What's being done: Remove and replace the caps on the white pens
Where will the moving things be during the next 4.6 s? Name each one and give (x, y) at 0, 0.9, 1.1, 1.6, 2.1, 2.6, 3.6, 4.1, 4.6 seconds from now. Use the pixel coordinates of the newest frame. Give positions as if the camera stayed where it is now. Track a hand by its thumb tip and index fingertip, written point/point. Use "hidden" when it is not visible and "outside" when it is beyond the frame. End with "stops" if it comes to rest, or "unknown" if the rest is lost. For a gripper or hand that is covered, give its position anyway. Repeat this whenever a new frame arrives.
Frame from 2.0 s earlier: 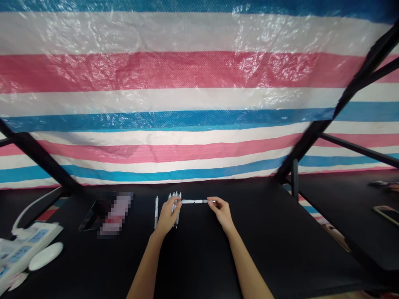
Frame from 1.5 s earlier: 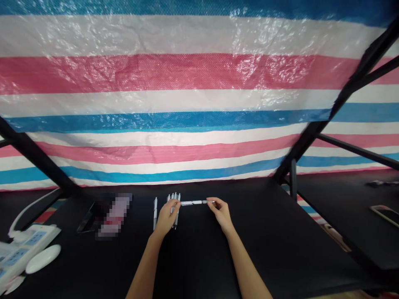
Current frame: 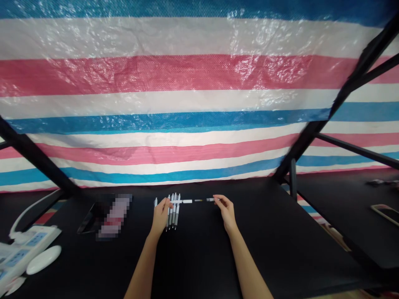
white pen with grey grip: (185, 202) (187, 202) (192, 203) stops
left hand: (169, 199)/(171, 208) (171, 200)/(173, 209) (175, 201)/(177, 210) (177, 201)/(179, 210) (179, 202)/(181, 207) (180, 204)/(183, 203) (177, 202)/(179, 201) stops
right hand: (215, 197)/(213, 196) (212, 198)/(211, 198) (207, 201)/(207, 198) (206, 201)/(205, 199) (207, 200)/(205, 200) (210, 197)/(205, 200) (205, 201)/(206, 203) (206, 200)/(207, 210) (207, 199)/(207, 210)

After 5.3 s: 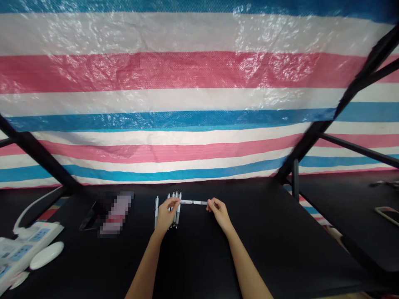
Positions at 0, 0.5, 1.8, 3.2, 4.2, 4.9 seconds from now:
white pen with grey grip: (195, 203) (195, 204) (194, 203) (196, 211) (189, 214) (189, 215)
left hand: (179, 201)/(180, 200) (179, 202)/(180, 202) (177, 200)/(178, 198) (197, 196)/(193, 188) (187, 191)/(191, 189) (182, 189)/(191, 193)
right hand: (208, 199)/(209, 209) (209, 198)/(211, 215) (205, 202)/(205, 213) (222, 193)/(215, 201) stops

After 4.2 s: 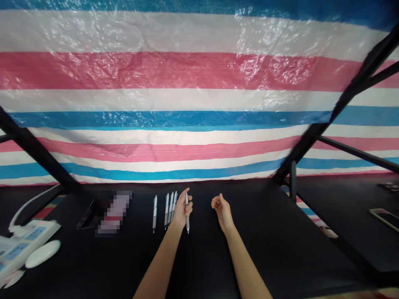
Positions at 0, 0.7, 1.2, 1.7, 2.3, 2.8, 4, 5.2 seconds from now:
white pen with grey grip: (187, 213) (188, 214) (187, 214) (187, 215) (187, 214) (179, 215) (153, 218) (167, 212)
white pen with grey grip: (155, 213) (155, 213) (155, 213) (155, 213) (155, 213) (155, 213) hidden (170, 211)
left hand: (186, 191)/(189, 189) (181, 189)/(190, 192) (181, 189)/(189, 191) (182, 189)/(189, 192) (184, 190)/(189, 191) (179, 192)/(182, 189) (163, 202)/(165, 195) (169, 204)/(171, 197)

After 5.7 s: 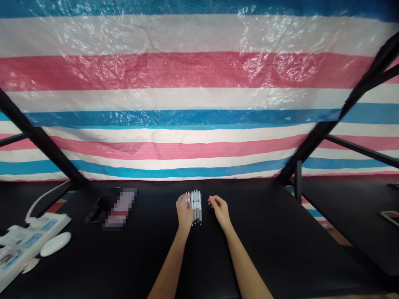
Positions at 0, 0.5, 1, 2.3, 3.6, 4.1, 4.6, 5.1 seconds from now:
white pen with grey grip: (188, 209) (203, 210) stops
white pen with grey grip: (191, 208) (206, 208) stops
white pen with grey grip: (193, 208) (208, 208) stops
white pen with grey grip: (195, 207) (210, 208) stops
white pen with grey grip: (198, 207) (213, 208) stops
white pen with grey grip: (200, 208) (215, 208) stops
left hand: (188, 204)/(192, 197) (203, 204)/(205, 197) (177, 194)/(177, 192) (182, 196)/(181, 195) stops
right hand: (209, 196)/(208, 203) (221, 191)/(217, 197) (219, 193)/(216, 200) stops

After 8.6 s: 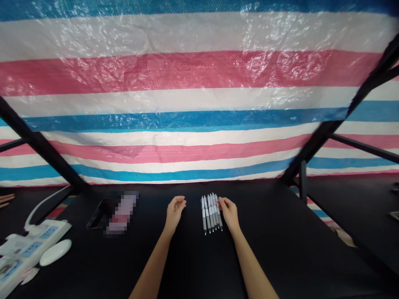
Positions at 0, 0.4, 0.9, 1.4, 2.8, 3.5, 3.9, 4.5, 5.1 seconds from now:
white pen with grey grip: (204, 215) (204, 215) (204, 215) (204, 216) (203, 211) (200, 202) stops
right hand: (219, 197)/(217, 205) (220, 197)/(217, 205) (203, 209)/(205, 212) (203, 213)/(202, 213) (204, 209)/(200, 207) (209, 203)/(206, 201) (212, 200)/(209, 200) stops

